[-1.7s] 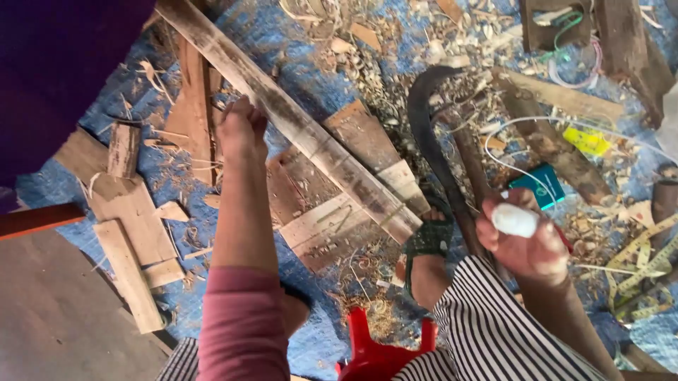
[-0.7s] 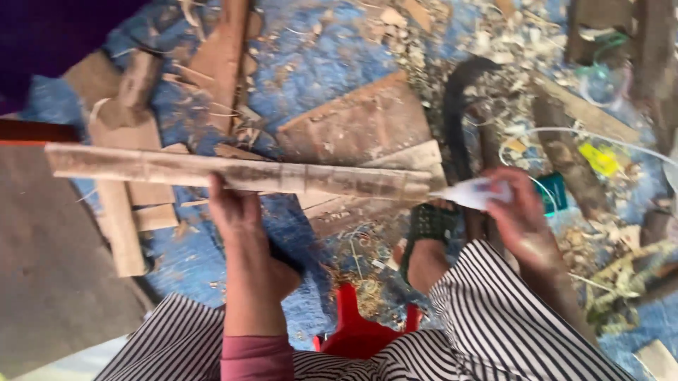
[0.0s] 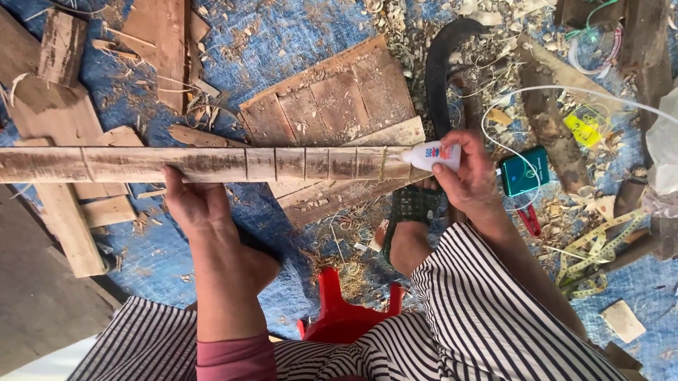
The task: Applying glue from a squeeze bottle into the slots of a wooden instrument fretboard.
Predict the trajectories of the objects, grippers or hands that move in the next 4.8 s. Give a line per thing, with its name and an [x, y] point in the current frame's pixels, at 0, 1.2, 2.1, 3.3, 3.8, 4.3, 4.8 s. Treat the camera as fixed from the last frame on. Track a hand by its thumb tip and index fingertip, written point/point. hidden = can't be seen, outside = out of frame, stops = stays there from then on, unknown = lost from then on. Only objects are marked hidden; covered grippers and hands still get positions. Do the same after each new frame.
white squeeze glue bottle: [434, 156] [429, 155] [430, 159] [423, 176] [425, 175] [428, 173] [438, 170]
right hand: [434, 164]/[445, 144] [429, 163]/[441, 145] [430, 168]/[442, 148] [417, 188]/[426, 166] [420, 185]/[430, 167] [421, 184]/[433, 164] [437, 181]/[443, 155]

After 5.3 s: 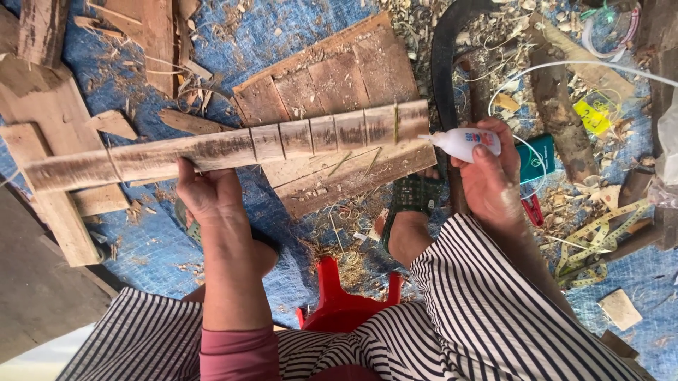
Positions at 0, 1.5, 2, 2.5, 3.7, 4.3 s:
long slotted wooden fretboard: [228, 149] [237, 137] [246, 133] [258, 131] [264, 129] [272, 125]
white squeeze glue bottle: [468, 144] [486, 127] [457, 74] stops
thin brass fret strip: [339, 164] [339, 164] [339, 164] [339, 164] [380, 91] [377, 93]
left hand: [177, 158]/[186, 148] [189, 153]/[199, 144] [196, 151]/[203, 155] [342, 157]/[339, 147] [386, 108]/[387, 110] [381, 106]/[376, 98]
right hand: [479, 147]/[483, 124] [498, 132]/[506, 108] [460, 83]/[495, 46] [459, 81]/[494, 45] [459, 81]/[490, 46] [460, 81]/[487, 47]

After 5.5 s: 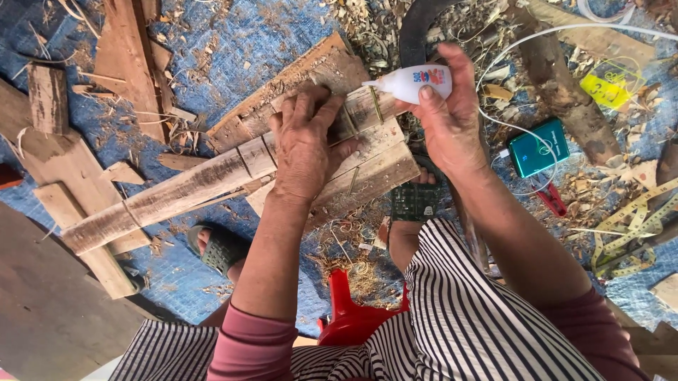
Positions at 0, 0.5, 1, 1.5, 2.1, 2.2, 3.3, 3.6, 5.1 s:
white squeeze glue bottle: [418, 84] [416, 84] [419, 84] [417, 82] [407, 95] [401, 99] [385, 104] [387, 112] [363, 116]
right hand: [423, 92]/[441, 52] [421, 92]/[440, 52] [421, 91]/[439, 52] [421, 93]/[438, 51] [410, 110]/[421, 70] [401, 114]/[411, 74] [383, 118]/[389, 76] [383, 126]/[388, 92] [365, 127]/[364, 99]

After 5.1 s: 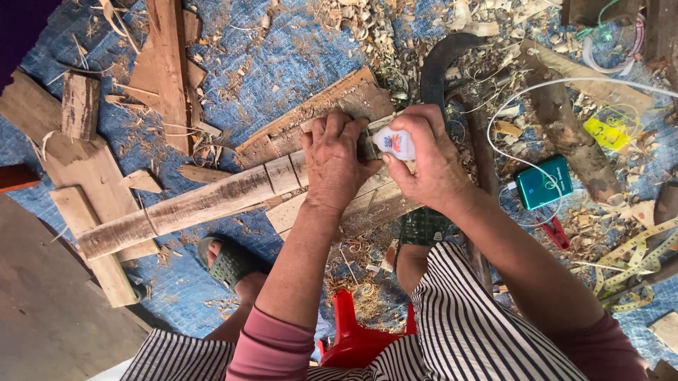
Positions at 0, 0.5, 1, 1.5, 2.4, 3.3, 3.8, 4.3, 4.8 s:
long slotted wooden fretboard: [252, 186] [250, 186] [249, 188] [252, 187] [264, 182] [272, 183] [272, 182] [264, 184] [263, 183]
white squeeze glue bottle: [395, 142] [396, 151] [401, 167] [429, 148] [457, 188] [485, 177] [473, 169] stops
thin brass fret strip: [370, 143] [370, 144] [372, 143] [373, 143] [370, 164] [367, 173] [364, 172] [371, 174] [372, 166]
left hand: [378, 167]/[364, 124] [378, 168]/[365, 125] [375, 169]/[363, 125] [377, 170]/[360, 120] [377, 177]/[364, 111] [371, 179]/[369, 119] [369, 179]/[367, 120] [367, 180]/[357, 166] [373, 171]/[363, 161]
right hand: [390, 152]/[394, 126] [390, 158]/[392, 137] [395, 174]/[399, 153] [421, 159]/[438, 133] [461, 201]/[473, 172] [470, 179]/[484, 164] [462, 214]/[465, 202] [407, 172]/[412, 159] [400, 171]/[397, 166]

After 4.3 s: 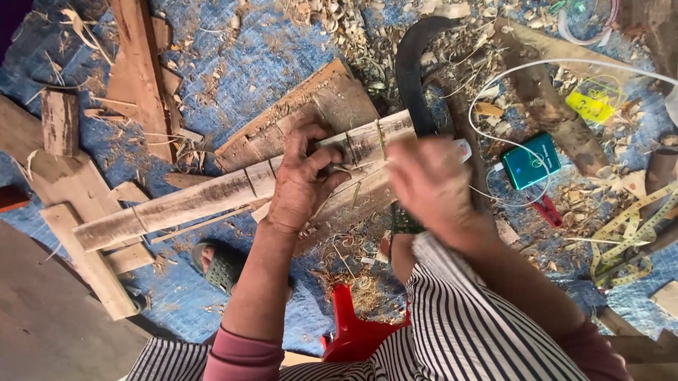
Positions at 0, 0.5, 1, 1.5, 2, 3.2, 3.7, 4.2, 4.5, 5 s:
thin brass fret strip: [352, 167] [352, 159] [353, 162] [364, 152] [363, 136] [359, 127] stops
left hand: [348, 174]/[337, 160] [353, 164]/[343, 154] [353, 160]/[345, 155] [348, 174]/[334, 141] [361, 157]/[342, 128] [349, 145]/[359, 130] [347, 150]/[359, 135] [348, 152]/[360, 125] [349, 150]/[359, 125] [335, 149]/[357, 124]
right hand: [387, 161]/[391, 148] [380, 162]/[377, 156] [369, 158]/[372, 161] [378, 162]/[383, 161] [371, 154]/[377, 158] [389, 141]/[386, 133] [375, 143]/[362, 116] [378, 153]/[352, 105] [375, 153]/[351, 105] [362, 121]/[366, 107]

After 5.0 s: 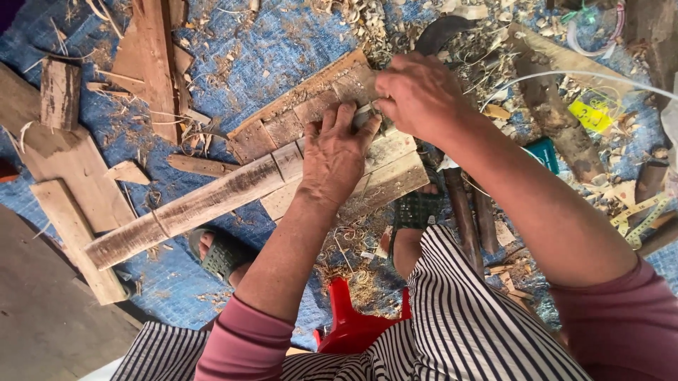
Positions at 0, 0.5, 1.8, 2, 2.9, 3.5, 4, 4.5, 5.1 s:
long slotted wooden fretboard: [260, 177] [260, 177] [261, 177] [262, 176] [264, 175] [264, 175] [264, 175] [262, 176] [273, 169]
left hand: [352, 138]/[376, 114] [349, 140]/[379, 112] [375, 139]/[380, 129] [363, 139]/[380, 129] [368, 133]/[372, 117] [377, 97]/[384, 106] [366, 97]/[378, 108] [386, 102]/[357, 96] [380, 136]/[362, 124]
right hand: [380, 112]/[385, 98] [402, 112]/[400, 114] [414, 174]/[390, 136] [410, 170]/[394, 132] [413, 173]/[388, 132] [377, 140]/[391, 134] [381, 138]/[392, 135] [381, 138]/[389, 133] [435, 109]/[428, 95]

